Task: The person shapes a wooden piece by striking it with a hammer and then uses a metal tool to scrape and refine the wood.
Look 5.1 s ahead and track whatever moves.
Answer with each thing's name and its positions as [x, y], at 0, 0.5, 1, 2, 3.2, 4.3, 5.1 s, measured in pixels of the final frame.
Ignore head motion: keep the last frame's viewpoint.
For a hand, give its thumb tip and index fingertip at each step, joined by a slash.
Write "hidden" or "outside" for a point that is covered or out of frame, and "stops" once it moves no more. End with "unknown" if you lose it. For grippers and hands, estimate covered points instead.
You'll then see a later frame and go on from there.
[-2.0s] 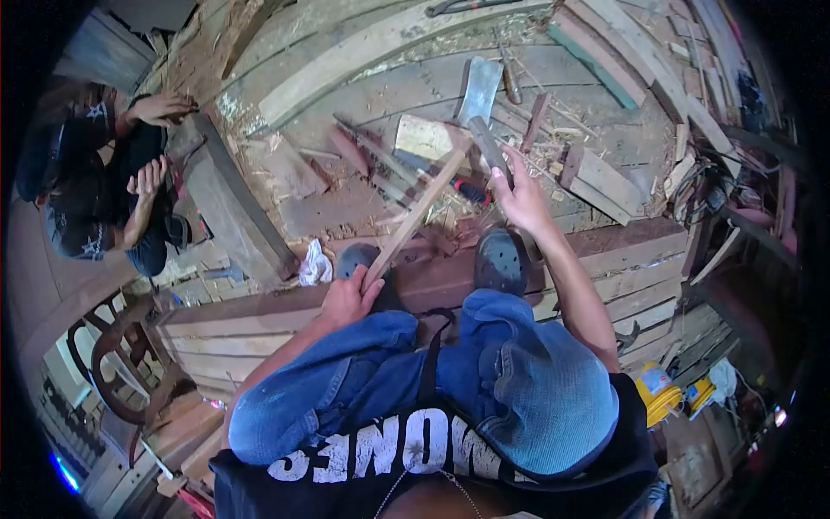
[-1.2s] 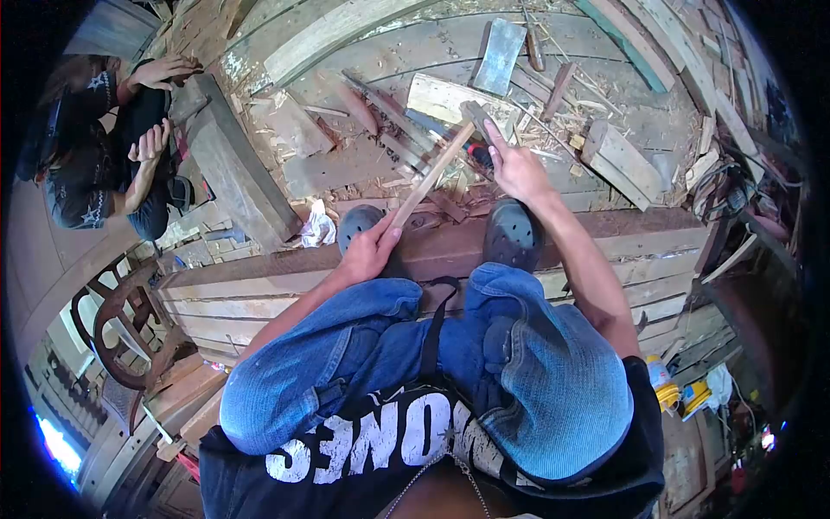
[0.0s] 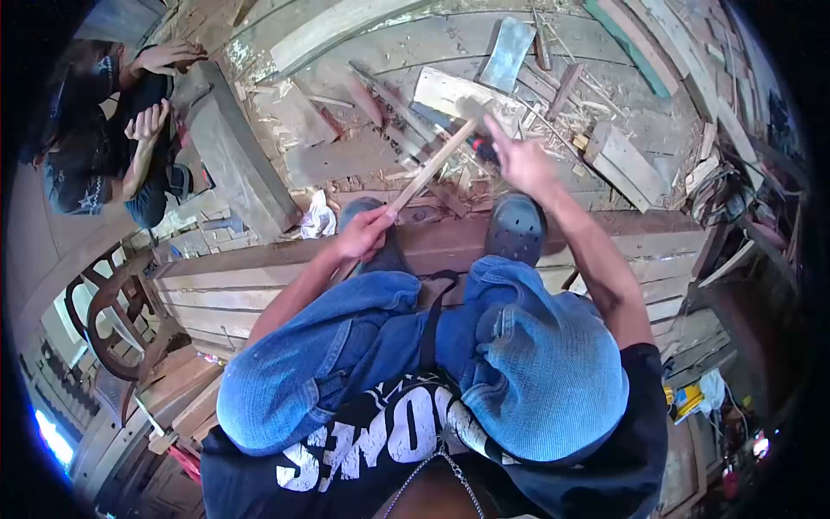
left hand: [392, 213]/[402, 215] [382, 205]/[397, 212] [388, 211]/[394, 217] [385, 206]/[387, 237] [398, 216]/[402, 219] [388, 208]/[398, 220] [394, 217]/[403, 229]

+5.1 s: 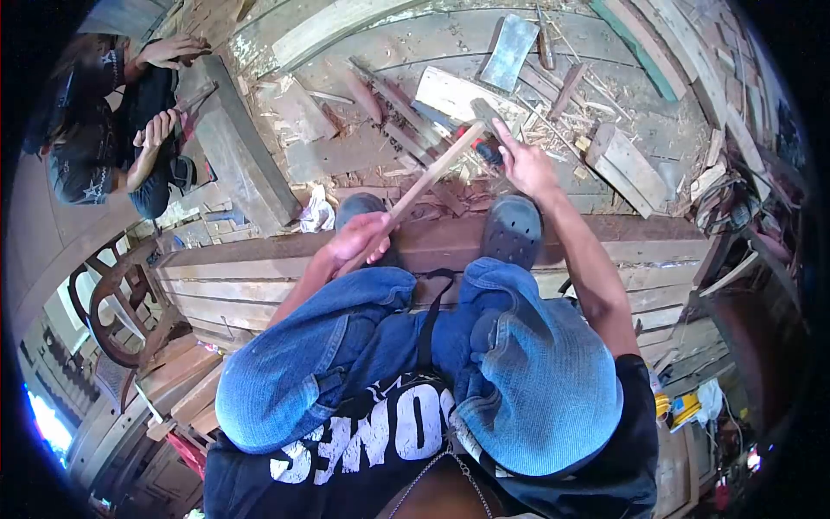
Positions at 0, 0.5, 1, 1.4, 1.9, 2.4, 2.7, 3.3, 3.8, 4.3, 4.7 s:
flat grey file (sanding stick): [502, 136] [503, 138] [504, 127] [497, 125] [480, 132] [491, 125] [493, 124] [488, 123] [474, 127] [481, 126] [483, 118]
left hand: [388, 215]/[397, 227] [397, 223]/[401, 230] [387, 210]/[400, 220] [383, 208]/[400, 217] [384, 205]/[396, 216] [389, 214]/[394, 231] [393, 216]/[390, 236] [393, 213]/[388, 236] [383, 205]/[382, 234] [392, 221]/[388, 197] [390, 211]/[395, 227]
right hand: [504, 150]/[496, 118] [505, 150]/[499, 117] [504, 139]/[496, 107] [497, 134]/[490, 104] [486, 139]/[473, 106] [491, 136]/[480, 104] [493, 130]/[489, 101] [483, 134]/[475, 104] [474, 138]/[466, 107] [477, 136]/[476, 104] [482, 128]/[474, 98]

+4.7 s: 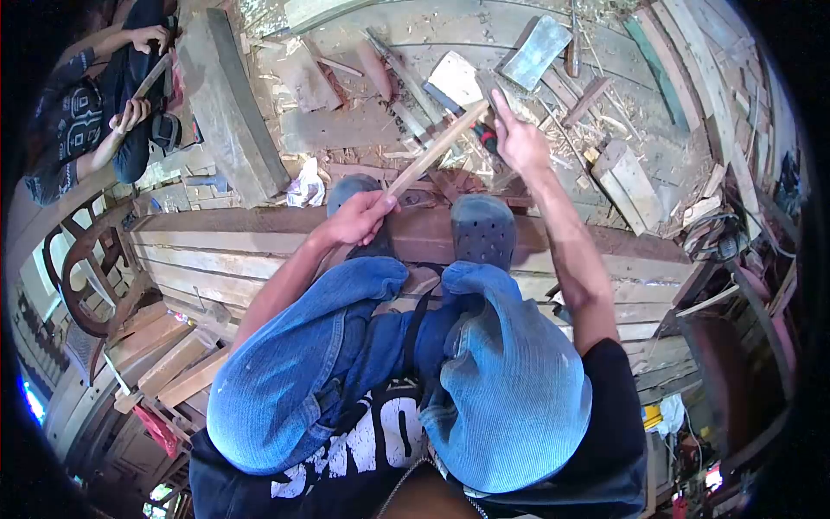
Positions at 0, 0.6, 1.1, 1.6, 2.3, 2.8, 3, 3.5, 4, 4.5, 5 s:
long pale tapered wooden stick: [411, 174] [408, 170] [396, 179] [404, 172] [407, 177] [399, 173] [400, 170] [395, 173] [401, 168] [400, 168] [393, 173]
flat grey file (sanding stick): [502, 114] [502, 117] [484, 135] [499, 121] [502, 124] [486, 133] [492, 124] [486, 134] [500, 120] [498, 127] [485, 135]
left hand: [392, 197]/[394, 214] [383, 189]/[391, 211] [381, 189]/[388, 213] [379, 188]/[386, 212] [393, 210]/[386, 186] [385, 188]/[390, 200] [384, 189]/[384, 204] [379, 184]/[381, 198] [378, 183]/[378, 200] [378, 184]/[388, 197] [377, 181]/[392, 198]
right hand: [499, 123]/[496, 92] [493, 126]/[495, 93] [480, 148]/[477, 113] [494, 129]/[495, 95] [495, 133]/[497, 99] [487, 136]/[484, 102] [486, 137]/[484, 102] [482, 143]/[478, 109] [492, 130]/[492, 94] [497, 139]/[498, 105] [480, 147]/[479, 112]

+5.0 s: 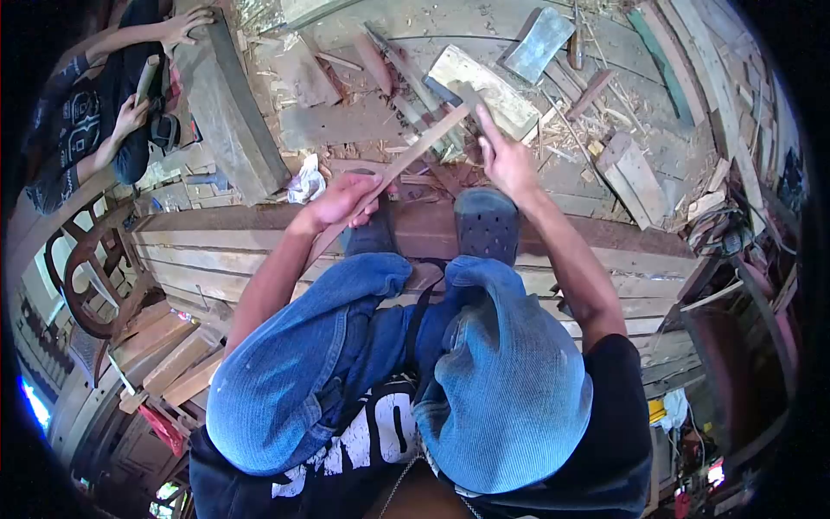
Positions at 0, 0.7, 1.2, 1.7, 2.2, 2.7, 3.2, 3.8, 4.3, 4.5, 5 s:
long pale tapered wooden stick: [394, 169] [396, 167] [400, 163] [401, 164] [406, 162] [408, 147] [442, 141] [445, 138] [449, 138] [450, 137] [422, 136]
flat grey file (sanding stick): [488, 128] [491, 128] [499, 118] [495, 112] [500, 116] [527, 106] [566, 79] [576, 87] [593, 90] [596, 90] [590, 100]
left hand: [379, 177]/[394, 194] [377, 175]/[393, 197] [378, 174]/[392, 198] [378, 182]/[391, 205] [385, 177]/[392, 199] [372, 189]/[385, 207] [367, 207]/[387, 225] [373, 218]/[387, 212] [380, 220]/[381, 191] [381, 219]/[381, 190] [344, 196]/[341, 163]
right hand: [483, 140]/[482, 105] [487, 141]/[487, 106] [497, 130]/[492, 95] [495, 126]/[488, 89] [494, 129]/[493, 95] [514, 98]/[543, 74] [532, 64]/[530, 69] [539, 74]/[536, 63] [557, 75]/[544, 59] [564, 73]/[551, 57] [563, 71]/[551, 60]

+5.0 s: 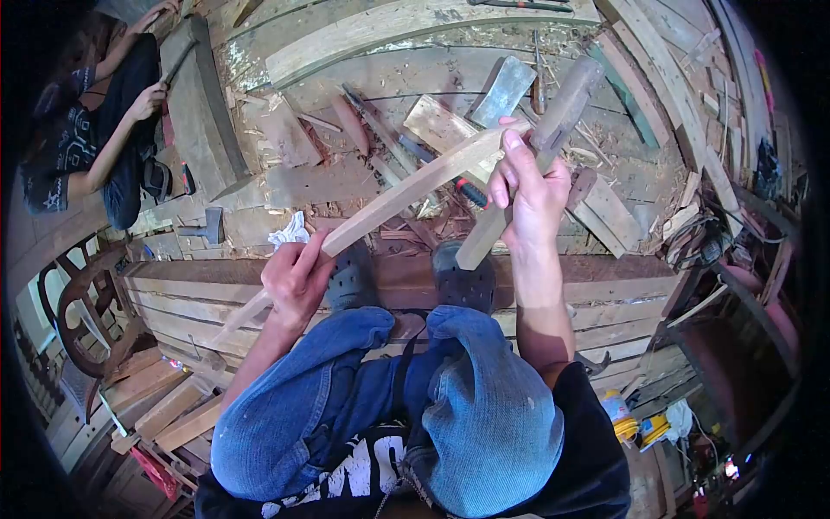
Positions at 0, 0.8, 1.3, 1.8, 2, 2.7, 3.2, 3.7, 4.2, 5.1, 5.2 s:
long pale tapered wooden stick: [392, 204] [420, 220] [444, 228] [437, 223] [430, 227] [427, 229] [417, 205] [390, 223] stops
flat grey file (sanding stick): [538, 156] [560, 164] [580, 166] [578, 164] [577, 165] [569, 162] [515, 150] [472, 185] [468, 174] [472, 171] [470, 168]
left hand: [328, 257]/[323, 228] [352, 291]/[352, 260] [343, 313]/[370, 308] [342, 300]/[373, 309] [336, 296]/[368, 317] [338, 283]/[351, 335] [377, 264]/[376, 276] [377, 237]/[373, 268] [383, 229]/[376, 263] stops
right hand: [512, 133]/[501, 122] [533, 146]/[525, 141] [553, 164]/[544, 159] [547, 156]/[541, 143] [545, 153]/[539, 145] [536, 149]/[518, 129] [488, 139]/[489, 137] [468, 184]/[477, 150] [466, 185]/[470, 152] [475, 187]/[467, 147] [473, 185]/[471, 147]

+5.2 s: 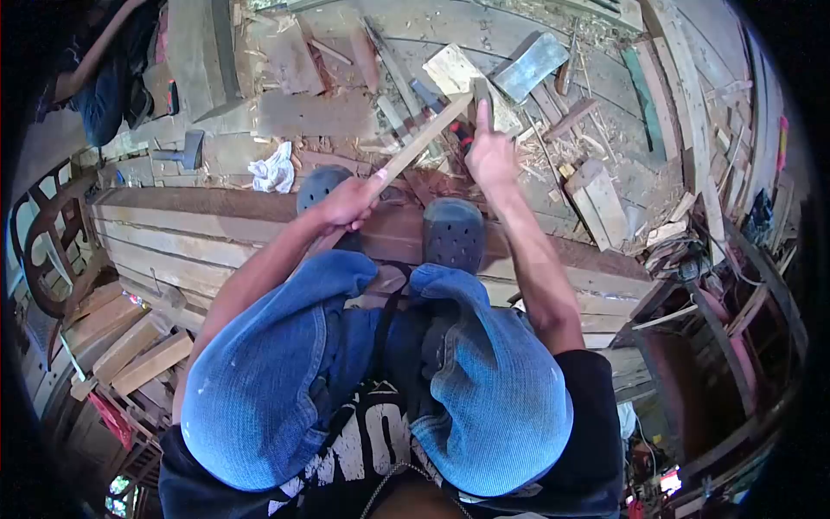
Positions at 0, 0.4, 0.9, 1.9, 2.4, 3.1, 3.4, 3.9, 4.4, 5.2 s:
flat grey file (sanding stick): [485, 127] [483, 129] [483, 135] [479, 136] [483, 134] [480, 152] [472, 156] [475, 147] [477, 146] [470, 150]
left hand: [384, 175]/[369, 209] [385, 168]/[369, 205] [385, 170]/[374, 203] [384, 174]/[372, 204] [387, 175]/[377, 205] [385, 173]/[371, 200] [383, 171]/[369, 203] [385, 171]/[371, 195] [389, 172]/[376, 191] [390, 177]/[380, 185]
right hand: [485, 145]/[491, 107] [482, 143]/[487, 104] [479, 149]/[489, 112] [477, 148]/[483, 112] [481, 147]/[490, 110] [473, 147]/[492, 118] [466, 148]/[484, 118] [472, 143]/[488, 111] [470, 139]/[490, 115] [463, 146]/[482, 114]

